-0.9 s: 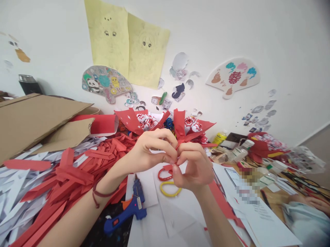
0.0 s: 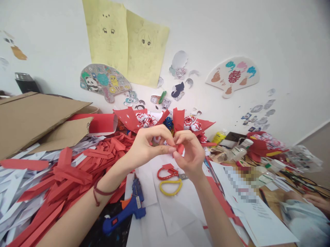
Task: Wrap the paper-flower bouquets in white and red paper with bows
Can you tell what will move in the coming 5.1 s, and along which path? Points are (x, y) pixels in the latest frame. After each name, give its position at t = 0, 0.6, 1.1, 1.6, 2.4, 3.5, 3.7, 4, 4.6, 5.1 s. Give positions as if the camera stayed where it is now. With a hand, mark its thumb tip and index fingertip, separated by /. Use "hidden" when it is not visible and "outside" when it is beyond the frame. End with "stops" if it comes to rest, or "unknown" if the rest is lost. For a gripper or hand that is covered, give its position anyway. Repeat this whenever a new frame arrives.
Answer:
small folded red paper piece: (179, 148) (175, 133) (171, 125) (161, 127) (155, 156) (151, 166) stops
small red paper strip: (168, 167) (168, 167) (168, 167) (168, 167) (168, 167) (168, 167) (168, 167) (168, 166) (169, 158) (168, 156)
left hand: (177, 151)/(174, 148) (172, 133)/(171, 130) (167, 128)/(167, 124) (165, 126)/(163, 129) (153, 152)/(154, 153) (148, 155)/(152, 153) (147, 160)/(151, 158) (148, 156)/(149, 159) (147, 155)/(150, 157) (167, 154)/(165, 154)
right hand: (173, 151)/(178, 144) (172, 139)/(173, 134) (173, 129)/(172, 123) (167, 132)/(169, 125) (195, 129)/(192, 125) (241, 148)/(237, 143) (191, 161)/(188, 160) (168, 169)/(166, 164) (171, 157)/(169, 155) (173, 154)/(172, 151)

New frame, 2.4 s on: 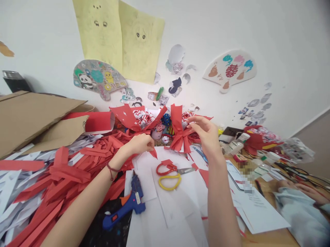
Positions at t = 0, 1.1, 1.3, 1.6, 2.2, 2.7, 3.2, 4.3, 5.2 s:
small folded red paper piece: (153, 152) (149, 162) stops
small red paper strip: (167, 163) (167, 163) (167, 163) (166, 162) (168, 154) (166, 152) (169, 151) (171, 145) (157, 123)
left hand: (151, 148)/(152, 150) (147, 152)/(151, 150) (146, 157)/(149, 155) (146, 153)/(148, 155) (145, 152)/(149, 154) (165, 150)/(163, 150) (169, 147)/(171, 148) (170, 143)/(170, 143) (155, 122)/(154, 122)
right hand: (192, 124)/(189, 120) (237, 140)/(233, 135) (189, 156)/(186, 155) (167, 165)/(164, 160) (169, 153)/(167, 151) (171, 149)/(170, 147) (172, 152)/(172, 152) (173, 153)/(172, 151) (182, 149)/(181, 149)

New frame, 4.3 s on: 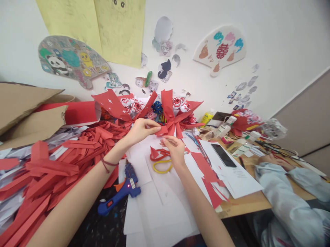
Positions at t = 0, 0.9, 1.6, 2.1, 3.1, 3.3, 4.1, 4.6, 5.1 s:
small red paper strip: (162, 130) (145, 108) (154, 130) (153, 127) (151, 125) (157, 123) (166, 129) (164, 128) (168, 129)
left hand: (161, 128)/(161, 129) (143, 107)/(143, 107) (157, 128)/(155, 131) (155, 124)/(154, 125) (155, 122)/(153, 124) (157, 121)/(157, 123) (162, 125)/(164, 126) (160, 126)/(162, 125) (167, 128)/(166, 129)
right hand: (164, 138)/(164, 137) (173, 134)/(172, 135) (166, 139)/(166, 138) (171, 134)/(164, 134) (247, 118)/(257, 100) (174, 123)/(173, 118) (175, 128)/(170, 130) (166, 132)/(165, 131) (170, 130)/(169, 130)

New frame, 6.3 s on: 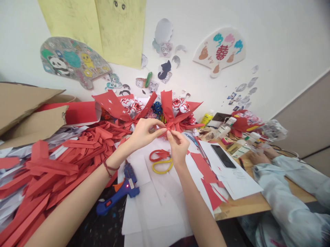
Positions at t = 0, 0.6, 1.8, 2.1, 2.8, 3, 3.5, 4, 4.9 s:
left hand: (168, 129)/(166, 129) (169, 130)/(165, 132) (167, 129)/(162, 134) (167, 131)/(161, 135) (167, 136)/(164, 136) stops

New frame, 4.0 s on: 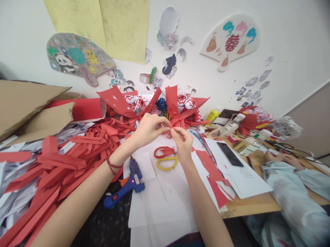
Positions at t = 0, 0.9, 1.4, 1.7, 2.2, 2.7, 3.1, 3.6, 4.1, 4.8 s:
right hand: (172, 130)/(171, 130) (172, 130)/(170, 130) (173, 130)/(171, 132) (172, 130)/(170, 131) (173, 129)/(169, 129) (172, 131)/(170, 129) (174, 130)/(172, 130) (175, 129)/(173, 131) (178, 128)/(175, 130) (179, 128)/(176, 128)

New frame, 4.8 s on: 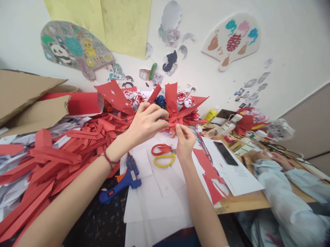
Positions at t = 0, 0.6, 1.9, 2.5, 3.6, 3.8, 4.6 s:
left hand: (167, 122)/(168, 126) (167, 124)/(165, 124) (175, 126)/(171, 125) (175, 126)/(171, 124) (173, 128)/(171, 127) (173, 129)/(172, 125) (172, 125)/(169, 125)

